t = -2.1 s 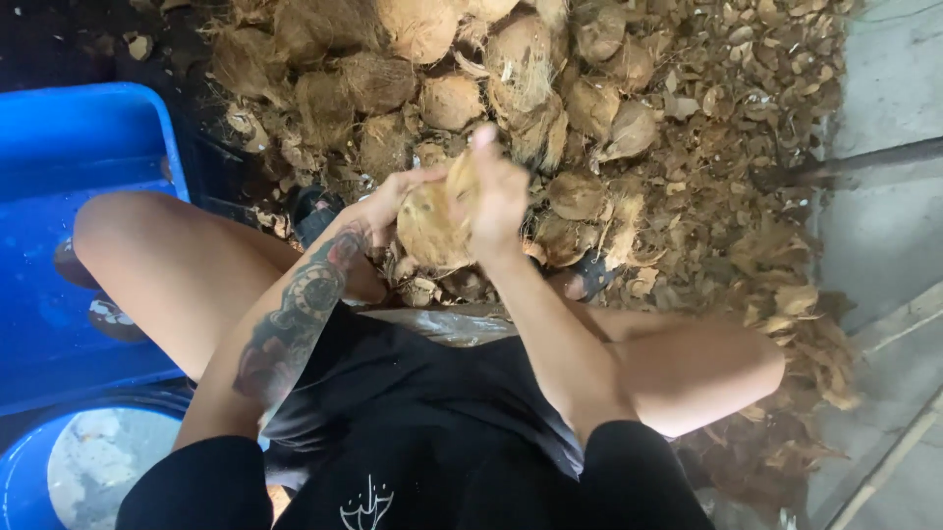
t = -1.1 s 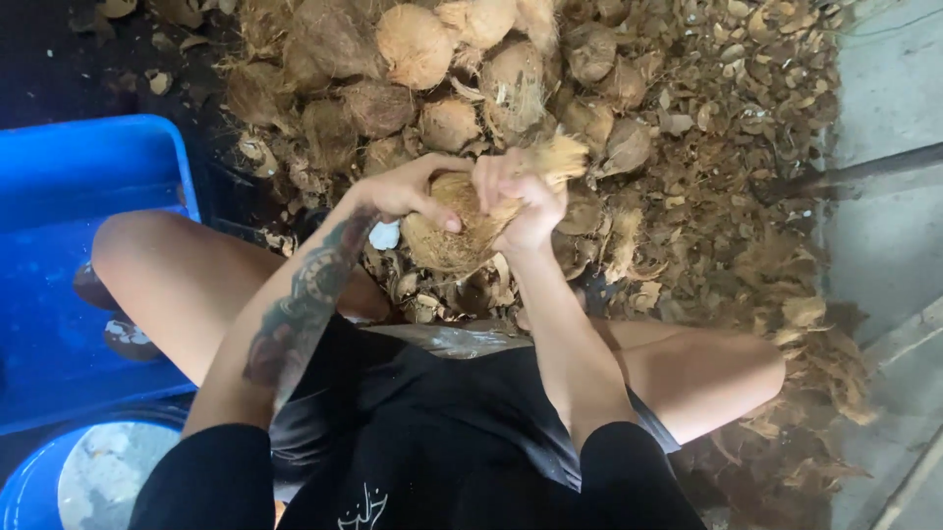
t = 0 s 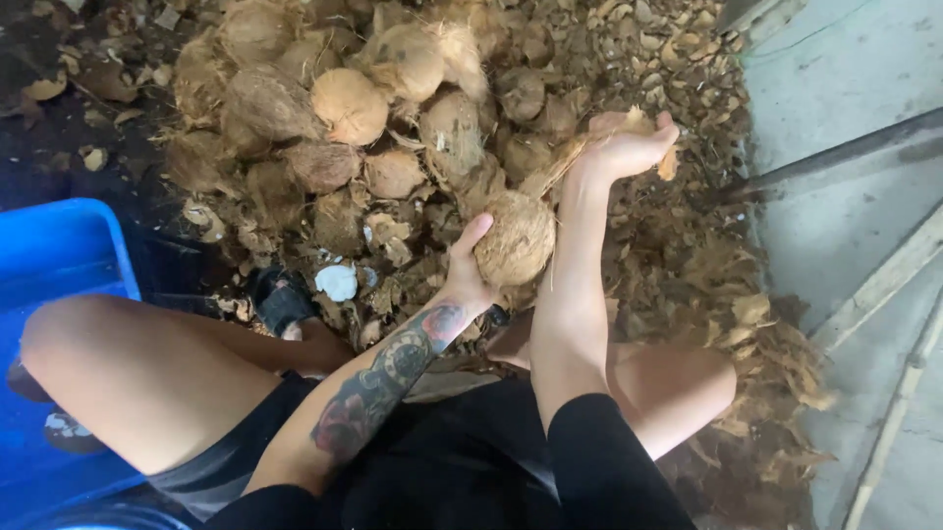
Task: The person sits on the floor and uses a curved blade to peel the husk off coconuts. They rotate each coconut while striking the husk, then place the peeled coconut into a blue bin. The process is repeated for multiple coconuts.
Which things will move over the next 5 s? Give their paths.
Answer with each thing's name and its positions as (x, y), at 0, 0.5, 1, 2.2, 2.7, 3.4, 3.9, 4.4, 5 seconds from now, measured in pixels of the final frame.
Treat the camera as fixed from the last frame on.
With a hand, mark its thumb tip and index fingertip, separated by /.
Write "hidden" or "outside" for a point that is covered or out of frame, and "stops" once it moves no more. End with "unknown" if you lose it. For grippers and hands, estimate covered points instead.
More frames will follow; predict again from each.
coconut being peeled: (513, 238) (470, 255) (481, 230) (351, 245) (350, 247) (335, 245) (329, 243) (360, 261) (364, 267)
curved blade: hidden hidden hidden (469, 266) (465, 257) (478, 298) (506, 266) (619, 360) (487, 346)
strip of fibrous coconut husk: (611, 140) (580, 163) (618, 176) (577, 263) stops
left hand: (486, 225)/(503, 214) (466, 245)/(471, 222) (451, 213)/(481, 208) (295, 207)/(345, 202) (306, 216)/(348, 213) (281, 227)/(330, 211) (270, 216)/(328, 199) (328, 233)/(362, 231) (337, 236)/(362, 233)
right hand: (668, 127)/(644, 130) (544, 174)/(534, 168) (598, 158)/(595, 153) (472, 308)/(486, 294) (468, 300)/(472, 296) (443, 302)/(444, 291) (471, 259)/(478, 266) (469, 352)/(474, 347) (411, 361)/(422, 375)

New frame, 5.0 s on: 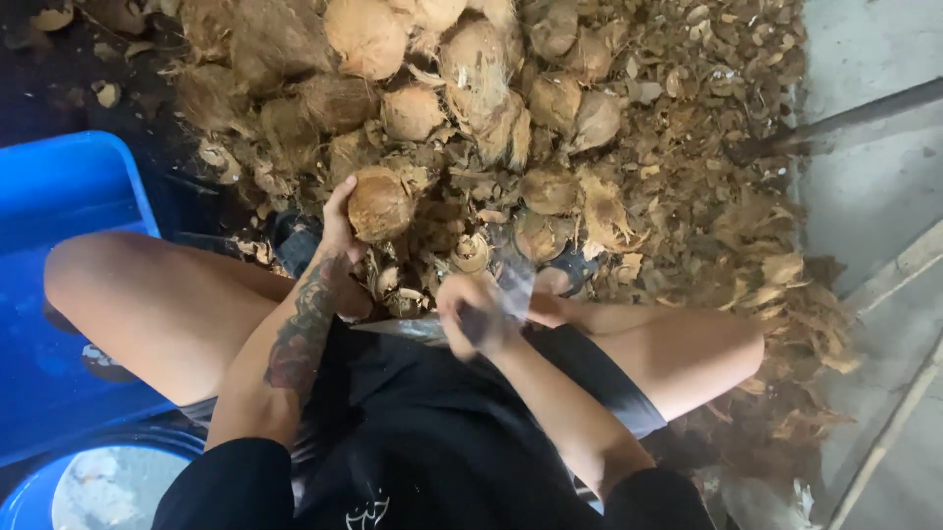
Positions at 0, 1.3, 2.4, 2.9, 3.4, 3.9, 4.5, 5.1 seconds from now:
curved blade: (504, 287) (432, 259) (497, 303) (609, 389) (505, 234) (462, 245) (471, 241) (472, 246)
left hand: (351, 170)/(376, 170) (358, 171)/(384, 166) (370, 172)/(395, 177) (356, 171)/(390, 180) (357, 172)/(388, 174) (348, 168)/(386, 166) (350, 161)/(388, 162) (352, 159)/(388, 158)
right hand: (426, 300)/(437, 313) (431, 308)/(439, 319) (445, 296)/(443, 311) (457, 332)/(460, 338) (465, 315)/(475, 318) (457, 306)/(458, 311) (462, 297)/(464, 313) (460, 296)/(459, 313)

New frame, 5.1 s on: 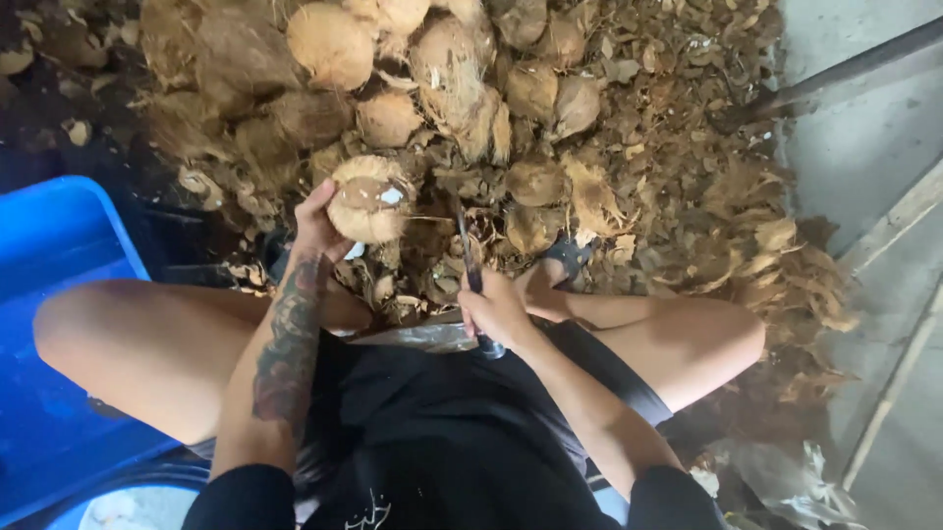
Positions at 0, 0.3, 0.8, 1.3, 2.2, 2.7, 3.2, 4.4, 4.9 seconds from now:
coconut being peeled: (370, 199) (374, 209) (376, 215) (378, 214) (368, 217) (371, 228) (374, 232) (373, 227) (367, 198)
curved blade: (467, 250) (498, 293) (528, 280) (478, 236) (415, 261) (570, 360) (570, 295) (585, 344) (510, 223)
left hand: (336, 175)/(373, 169) (353, 177)/(378, 175) (358, 177)/(382, 186) (353, 190)/(378, 190) (349, 196)/(360, 183) (348, 190)/(377, 192) (347, 198)/(375, 201) (346, 194)/(377, 197) (323, 172)/(361, 168)
right hand: (461, 301)/(461, 318) (448, 307)/(453, 313) (448, 319)/(458, 311) (461, 307)/(463, 309) (441, 314)/(449, 297) (454, 321)/(458, 308) (468, 324)/(471, 326) (482, 318)/(488, 329) (461, 306)/(467, 321)

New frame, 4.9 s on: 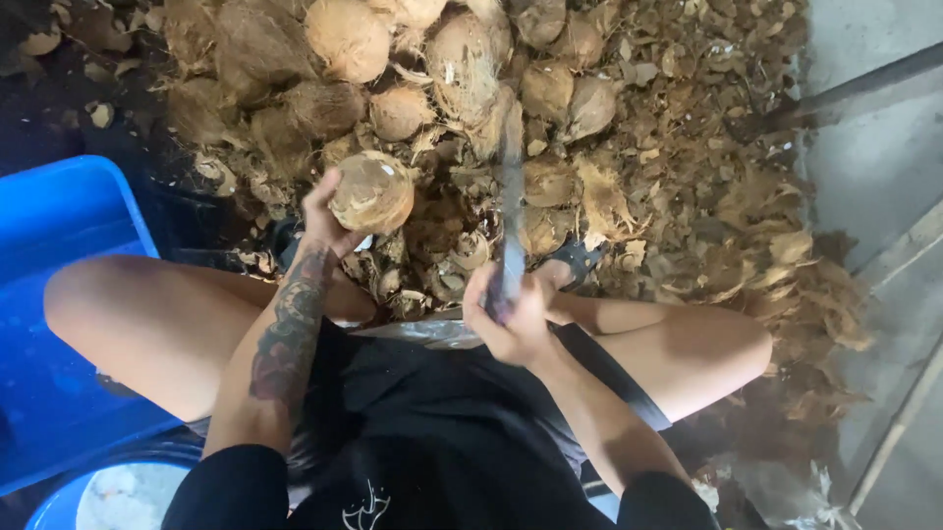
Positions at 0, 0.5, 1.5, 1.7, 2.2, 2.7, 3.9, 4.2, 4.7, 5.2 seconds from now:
coconut being peeled: (371, 193) (373, 209) (375, 205) (352, 200) (374, 222) (373, 214) (376, 223) (374, 208) (369, 211) (365, 195)
curved blade: (511, 221) (454, 237) (443, 229) (483, 263) (440, 280) (414, 253) (424, 255) (470, 250) (447, 241) (458, 281)
left hand: (328, 165)/(367, 163) (318, 170)/(379, 167) (342, 175)/(373, 176) (308, 162)/(356, 159) (351, 185)/(375, 182) (351, 182)/(380, 191) (362, 183)/(389, 200) (347, 174)/(376, 180) (338, 177)/(374, 180) (316, 163)/(361, 161)
right hand: (459, 303)/(464, 318) (464, 314)/(466, 321) (411, 290)/(413, 294) (467, 303)/(469, 317) (430, 318)/(444, 339) (445, 310)/(454, 318) (447, 314)/(452, 320) (450, 324)/(455, 331) (456, 319)/(459, 327) (457, 317)/(460, 324)

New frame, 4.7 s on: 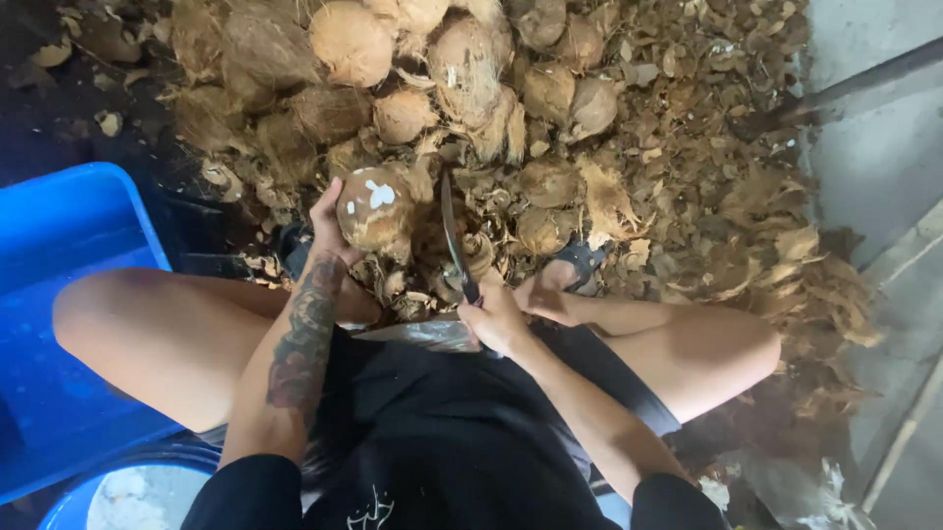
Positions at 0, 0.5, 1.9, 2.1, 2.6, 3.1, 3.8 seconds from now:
curved blade: (452, 238) (463, 279) (433, 256) (465, 220) (432, 256) (580, 366) (431, 260)
left hand: (344, 175)/(379, 178) (323, 161)/(367, 159) (350, 185)/(376, 168) (333, 187)/(366, 170) (359, 176)/(382, 181) (351, 180)/(374, 189) (340, 176)/(372, 172)
right hand: (461, 317)/(464, 324) (462, 315)/(465, 322) (436, 314)/(439, 324) (449, 277)/(444, 279) (431, 312)/(442, 323) (444, 311)/(447, 318) (445, 310)/(448, 310)

